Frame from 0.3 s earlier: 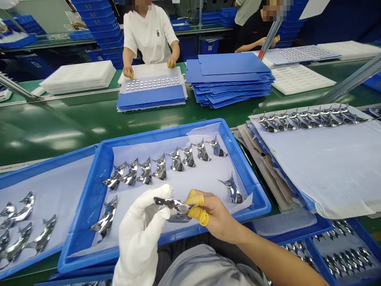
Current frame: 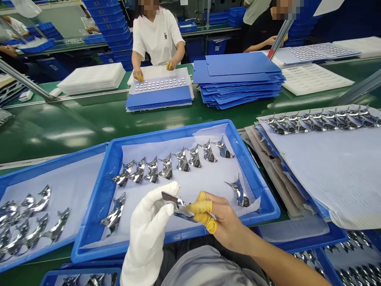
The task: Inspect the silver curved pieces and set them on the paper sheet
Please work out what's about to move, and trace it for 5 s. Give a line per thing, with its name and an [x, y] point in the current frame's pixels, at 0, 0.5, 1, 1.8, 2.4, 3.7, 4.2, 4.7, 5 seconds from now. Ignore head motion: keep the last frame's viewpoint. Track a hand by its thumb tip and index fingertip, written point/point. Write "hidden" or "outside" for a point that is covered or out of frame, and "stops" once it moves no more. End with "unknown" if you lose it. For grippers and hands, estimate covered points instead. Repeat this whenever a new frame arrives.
silver curved piece: [179, 207] [133, 207] [133, 209] stops
silver curved piece: [239, 191] [239, 191] [239, 191] [202, 206] [183, 220] [186, 219] [191, 222] [184, 217] [182, 222]
left hand: [168, 202]/[167, 188] [131, 191]/[133, 191] unknown
right hand: [196, 213]/[189, 223] [213, 186]/[209, 180] [235, 180]/[234, 185] [207, 205]/[200, 205] [190, 221]/[193, 230] [189, 216]/[196, 221] [190, 202]/[194, 217] [190, 214]/[195, 220] [187, 223]/[192, 227]

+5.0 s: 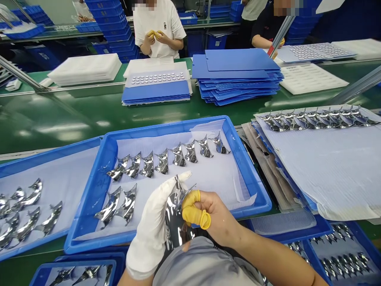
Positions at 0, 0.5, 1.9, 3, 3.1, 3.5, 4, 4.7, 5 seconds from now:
silver curved piece: [177, 213] [179, 215] [163, 211] [186, 194] [190, 196] [184, 202] [182, 205] [180, 208] [181, 210]
left hand: [173, 191]/[180, 179] [172, 191]/[175, 179] [154, 202]/[154, 182] [178, 189]/[178, 185] [181, 190]/[182, 185] [172, 193]/[177, 185] [172, 196]/[175, 189] [175, 197]/[178, 195] [176, 197]/[181, 193]
right hand: [182, 213]/[187, 217] [186, 214]/[190, 217] [176, 215]/[168, 221] [238, 153]/[241, 148] unknown

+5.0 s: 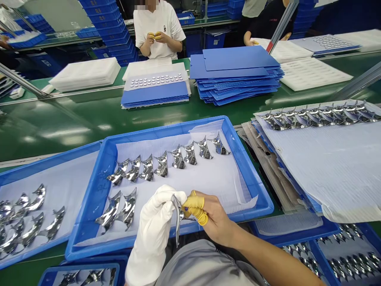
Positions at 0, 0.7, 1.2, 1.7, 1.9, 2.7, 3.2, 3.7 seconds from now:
silver curved piece: [178, 216] [175, 213] [186, 209] [182, 198] [183, 198] [154, 212] [146, 204] [142, 208]
left hand: [173, 203]/[178, 199] [174, 202]/[178, 198] [174, 201]/[179, 193] [178, 185]/[173, 175] [177, 186]/[175, 173] [129, 203]/[134, 190] [20, 257]/[33, 243] [24, 259]/[35, 246]
right hand: [190, 208]/[182, 219] [192, 216]/[182, 226] [260, 157]/[255, 149] [238, 155]/[240, 152] [237, 153]/[239, 149] [154, 210]/[165, 219] [146, 193]/[148, 198] [131, 193]/[138, 192]

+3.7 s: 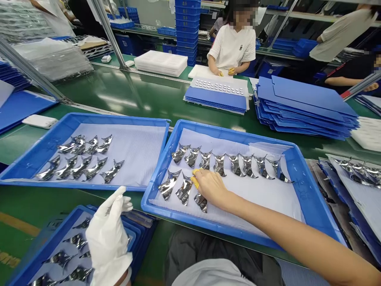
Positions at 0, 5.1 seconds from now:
silver curved piece: [201, 198] [211, 198]
silver curved piece: [112, 170] [249, 168]
silver curved piece: [81, 167] [215, 159]
left hand: [122, 196]/[122, 188] [227, 151]/[227, 150]
right hand: [195, 179]/[196, 180] [261, 164]/[254, 155]

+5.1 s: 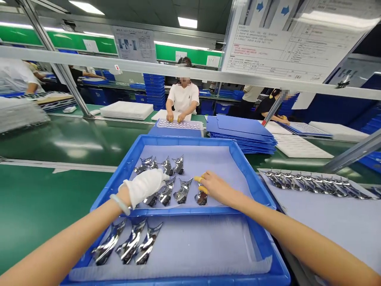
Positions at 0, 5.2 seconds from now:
silver curved piece: [202, 193] [166, 233]
silver curved piece: [167, 191] [205, 242]
left hand: [167, 182]/[170, 180] [136, 185]/[131, 184]
right hand: [201, 188]/[195, 180] [157, 183]/[156, 187]

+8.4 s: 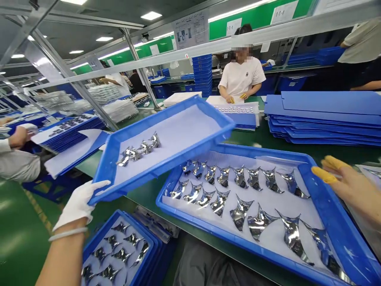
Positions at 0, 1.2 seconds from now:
blue tray with white liner: [256, 205] [227, 200]

